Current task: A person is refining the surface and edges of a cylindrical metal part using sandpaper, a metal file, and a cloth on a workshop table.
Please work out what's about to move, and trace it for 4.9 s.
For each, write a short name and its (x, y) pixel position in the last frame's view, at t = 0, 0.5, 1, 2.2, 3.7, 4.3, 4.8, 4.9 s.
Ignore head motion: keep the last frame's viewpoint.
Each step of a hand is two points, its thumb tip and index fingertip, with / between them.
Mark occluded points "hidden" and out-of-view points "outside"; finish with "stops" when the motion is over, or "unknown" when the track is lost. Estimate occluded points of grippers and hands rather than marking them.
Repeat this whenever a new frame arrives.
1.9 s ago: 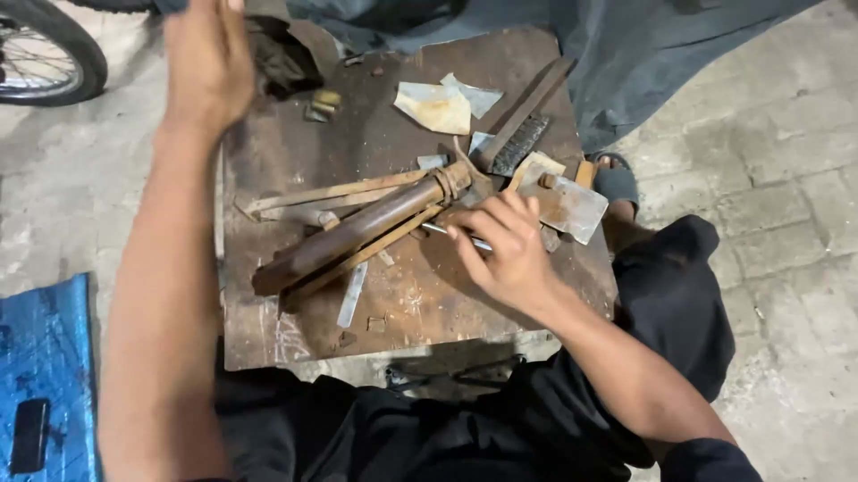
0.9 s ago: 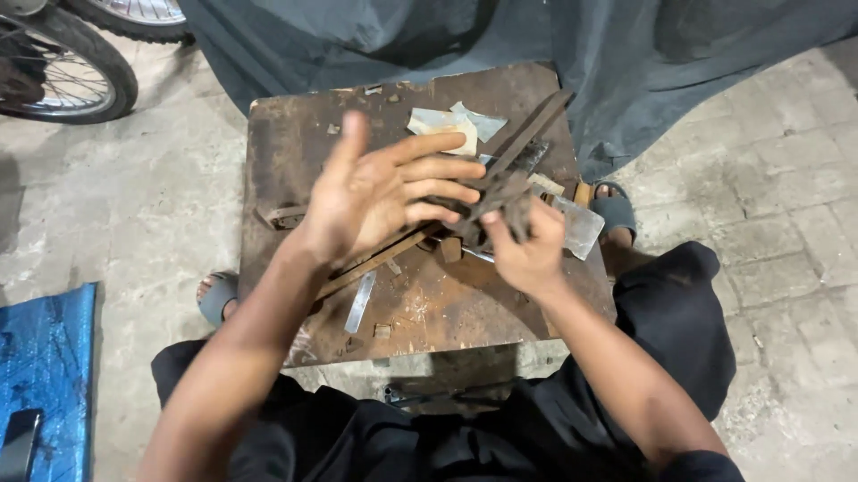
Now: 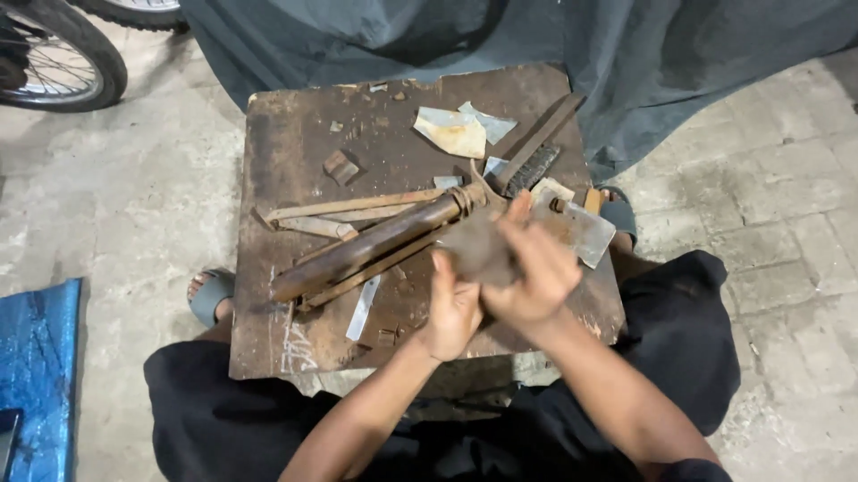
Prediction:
brown-grey cloth rag: (480, 248) (560, 191) (350, 275) (315, 310) (347, 239) (349, 262) (403, 263) (408, 266)
dark metal cylinder on rusty hinged frame: (375, 242) (375, 242) (375, 242) (357, 249) (371, 244) (360, 251) stops
left hand: (424, 243)/(520, 206) (261, 341)/(290, 245) (190, 278)/(275, 204) (192, 268)/(288, 212) (212, 262)/(288, 221) (223, 261)/(289, 225) stops
right hand: (493, 223)/(511, 213) (581, 173)/(576, 182) (337, 334)/(308, 277) (338, 298)/(325, 290) (339, 240)/(353, 233) (371, 244)/(378, 248) (423, 227)/(421, 218) (437, 230)/(430, 224)

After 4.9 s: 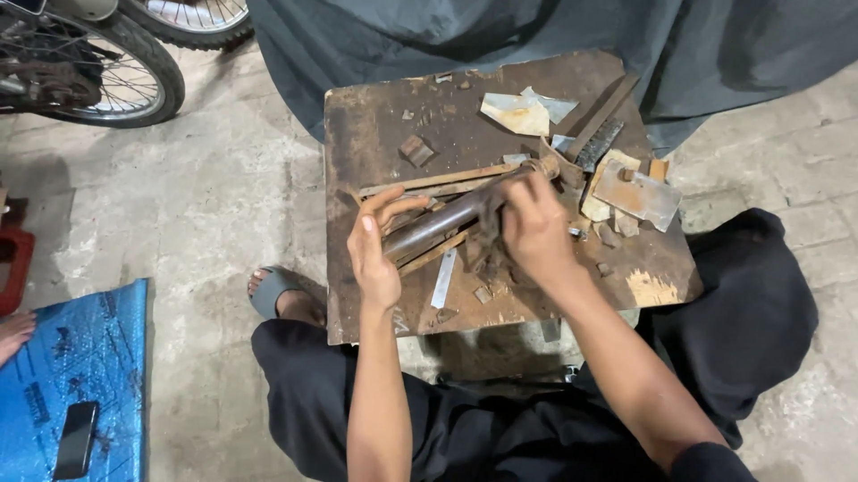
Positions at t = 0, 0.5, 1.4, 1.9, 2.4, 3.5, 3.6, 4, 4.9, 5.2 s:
brown-grey cloth rag: (491, 234) (501, 230) (482, 260) (464, 260) (438, 251) (455, 249) (454, 249) (445, 243) (454, 251) (484, 252)
left hand: (359, 215)/(402, 188) (355, 219)/(406, 194) (323, 234)/(403, 184) (308, 244)/(390, 183) (294, 245)/(366, 182) (311, 236)/(389, 182) (309, 236)/(388, 181) (317, 236)/(392, 184) (316, 239)/(393, 183) (338, 237)/(393, 180)
right hand: (517, 200)/(512, 193) (520, 191)/(517, 179) (409, 256)/(393, 255) (386, 250)/(373, 244) (398, 239)/(389, 235) (407, 261)/(398, 267) (399, 263)/(390, 269) (401, 258)/(393, 266) (397, 260)/(390, 262) (526, 196)/(509, 188)

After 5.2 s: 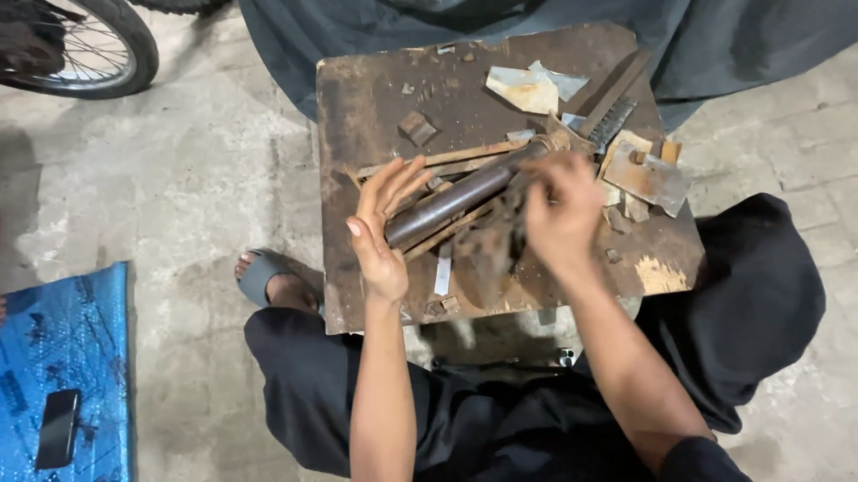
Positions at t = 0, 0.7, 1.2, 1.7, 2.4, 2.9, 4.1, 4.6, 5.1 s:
brown-grey cloth rag: (493, 238) (452, 225) (463, 232) (507, 227) (433, 198) (417, 201) (440, 262) (473, 230) (440, 244)
left hand: (343, 223)/(401, 161) (339, 222)/(390, 158) (335, 213)/(382, 165) (406, 237)/(387, 226) (385, 239)/(384, 249) (381, 239)/(384, 242) (383, 247)/(379, 238) stops
right hand: (538, 180)/(522, 170) (398, 247)/(384, 209) (464, 197)/(450, 180) (532, 183)/(512, 146) (417, 251)/(385, 216) (392, 240)/(377, 223) (385, 223)/(377, 221) (500, 174)/(492, 164) (441, 216)/(429, 193)

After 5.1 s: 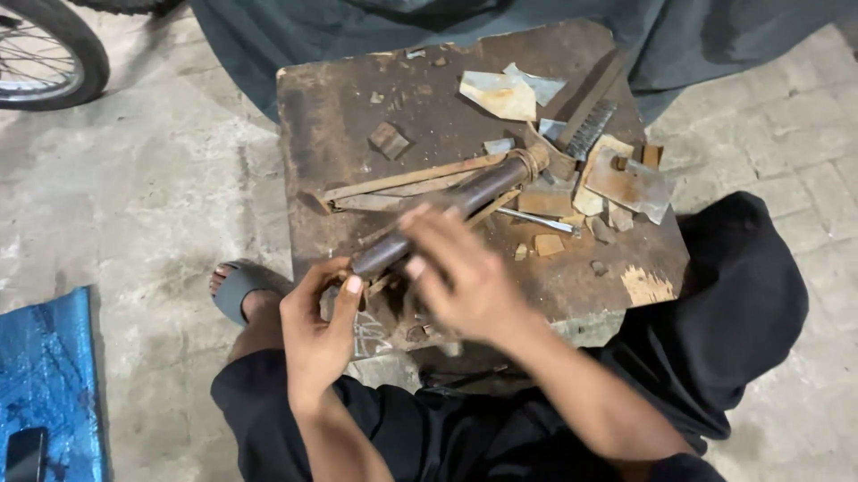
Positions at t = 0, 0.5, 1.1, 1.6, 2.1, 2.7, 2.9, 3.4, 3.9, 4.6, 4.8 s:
brown-grey cloth rag: (409, 305) (509, 250) (510, 248) (504, 250) (518, 238) (518, 238) (518, 238) (544, 198) (532, 224) (490, 235) (481, 225)
dark metal cylinder on rusty hinged frame: (445, 212) (442, 218) (443, 213) (445, 212) (441, 221) (491, 268) (491, 257) (493, 259) (487, 257) (472, 240) (462, 244)
left hand: (354, 277)/(356, 267) (360, 273)/(359, 269) (361, 271)/(359, 270) (364, 271)/(360, 271) (381, 271)/(368, 263) (486, 350)/(446, 340) (483, 342)/(441, 339) (484, 342)/(444, 342) (481, 341)/(441, 336) (444, 331)/(412, 312) (438, 330)/(403, 306)
right hand: (413, 251)/(399, 223) (537, 197)/(523, 181) (522, 186)/(518, 180) (519, 191)/(510, 184) (495, 204)/(490, 174) (510, 215)/(519, 207) (538, 207)/(546, 171) (559, 183)/(571, 163) (526, 215)/(517, 213) (479, 252)/(472, 264) (469, 246)/(467, 249)

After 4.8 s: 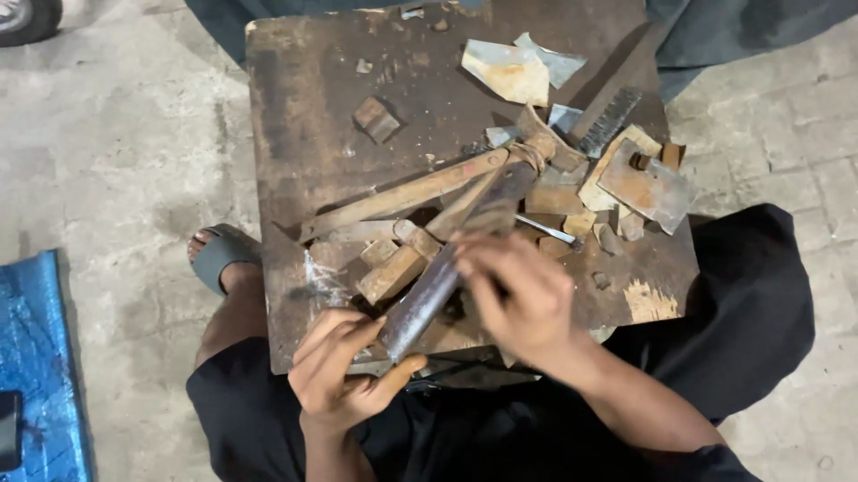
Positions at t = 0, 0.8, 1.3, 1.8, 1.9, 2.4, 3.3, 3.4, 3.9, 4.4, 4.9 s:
brown-grey cloth rag: (476, 268) (462, 293) (519, 324) (511, 349) (528, 327) (471, 373) (398, 359) (391, 377) (378, 376) (393, 375) (370, 415)
dark metal cylinder on rusty hinged frame: (453, 257) (446, 244) (434, 250) (435, 243) (433, 242) (436, 238) (438, 234) (435, 233) (436, 237) (438, 240) (439, 244)
left hand: (420, 357)/(381, 324) (383, 341)/(356, 309) (373, 331)/(360, 307) (369, 331)/(349, 296) (368, 331)/(351, 298) (367, 326)/(350, 297) (350, 328)/(351, 294) (351, 331)/(352, 298) (338, 329)/(352, 297) (346, 331)/(358, 302) (351, 334)/(358, 302)
right hand: (461, 265)/(457, 267) (447, 293)/(432, 294) (512, 222)/(489, 204) (482, 238)/(445, 231) (516, 201)/(485, 188) (461, 261)/(438, 248) (399, 317)/(391, 300) (379, 340)/(369, 336) (391, 340)/(373, 341) (378, 387)/(372, 381) (377, 339)/(385, 332)

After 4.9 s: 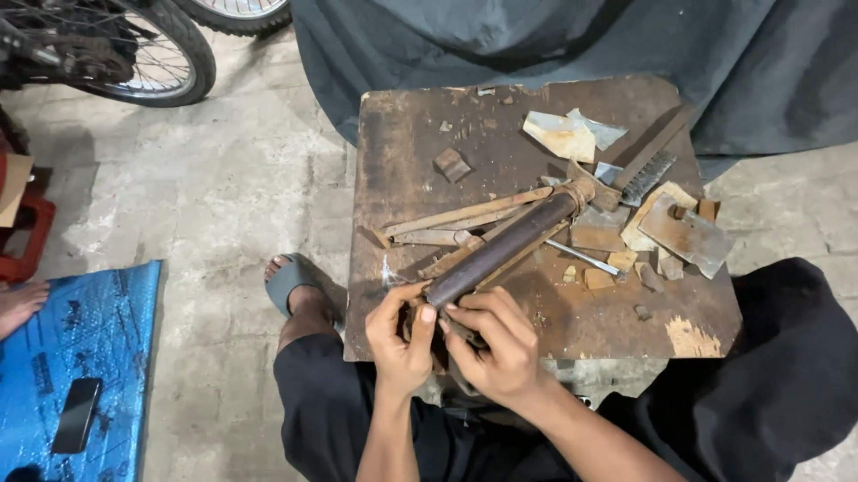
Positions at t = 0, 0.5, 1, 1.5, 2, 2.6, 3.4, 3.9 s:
brown-grey cloth rag: (456, 337) (468, 343) (462, 348) (460, 350) (457, 345) (458, 361) (451, 345) (460, 334)
right hand: (447, 318)/(454, 313) (485, 300)/(490, 297) (471, 297)/(471, 298) (456, 309)/(461, 312) (448, 322)/(449, 320) (454, 312)/(458, 322) (451, 319)/(458, 325) (460, 312)/(460, 313)

